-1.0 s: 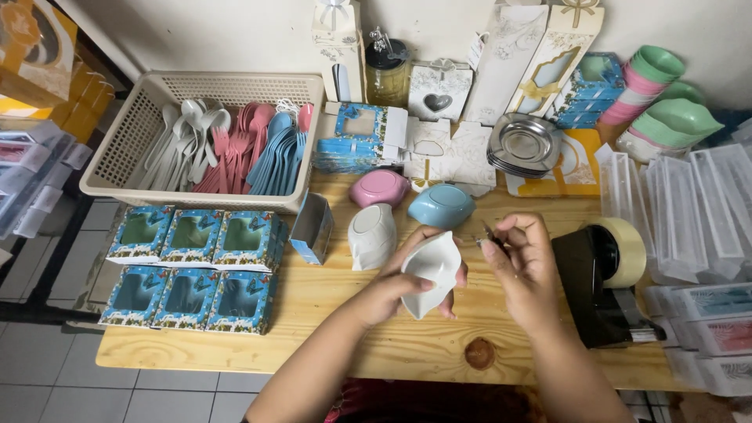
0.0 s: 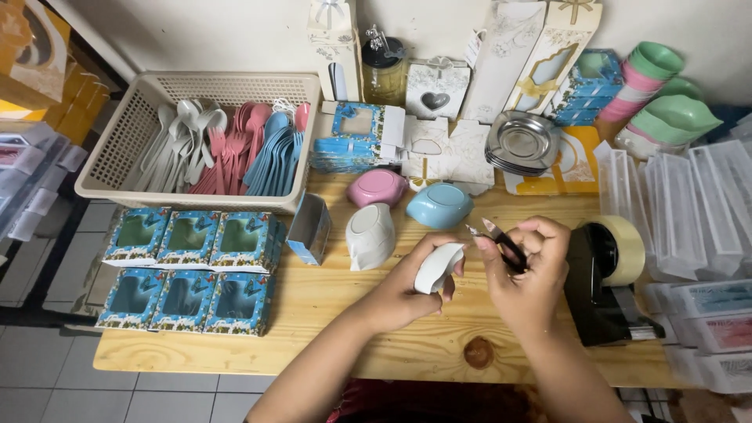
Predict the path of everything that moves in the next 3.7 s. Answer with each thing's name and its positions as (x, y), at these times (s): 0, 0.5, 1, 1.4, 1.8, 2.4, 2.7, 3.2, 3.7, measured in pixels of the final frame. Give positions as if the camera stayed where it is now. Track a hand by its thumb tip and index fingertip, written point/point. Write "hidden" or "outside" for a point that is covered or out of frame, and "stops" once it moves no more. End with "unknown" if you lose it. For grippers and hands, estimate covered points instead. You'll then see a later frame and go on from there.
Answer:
white leaf-shaped dish: (438, 268) (441, 277) (416, 270) (403, 257) (398, 248) stops
black thread snips: (503, 244) (505, 241) (495, 225) (458, 235) (464, 245) (460, 263) stops
left hand: (435, 299)/(464, 248) (438, 305)/(465, 255) (404, 268)/(450, 243) (389, 253)/(436, 223) (354, 214)/(427, 207) (348, 213)/(427, 206) (351, 214)/(427, 207) (353, 215)/(426, 206) (354, 214)/(421, 210)
right hand: (482, 241)/(518, 227) (486, 235)/(521, 223) (480, 225)/(493, 212) (467, 249)/(464, 229) (476, 251)/(466, 242) (478, 220)/(486, 249) (495, 245)/(505, 214) (486, 244)/(471, 212) (485, 240)/(483, 248)

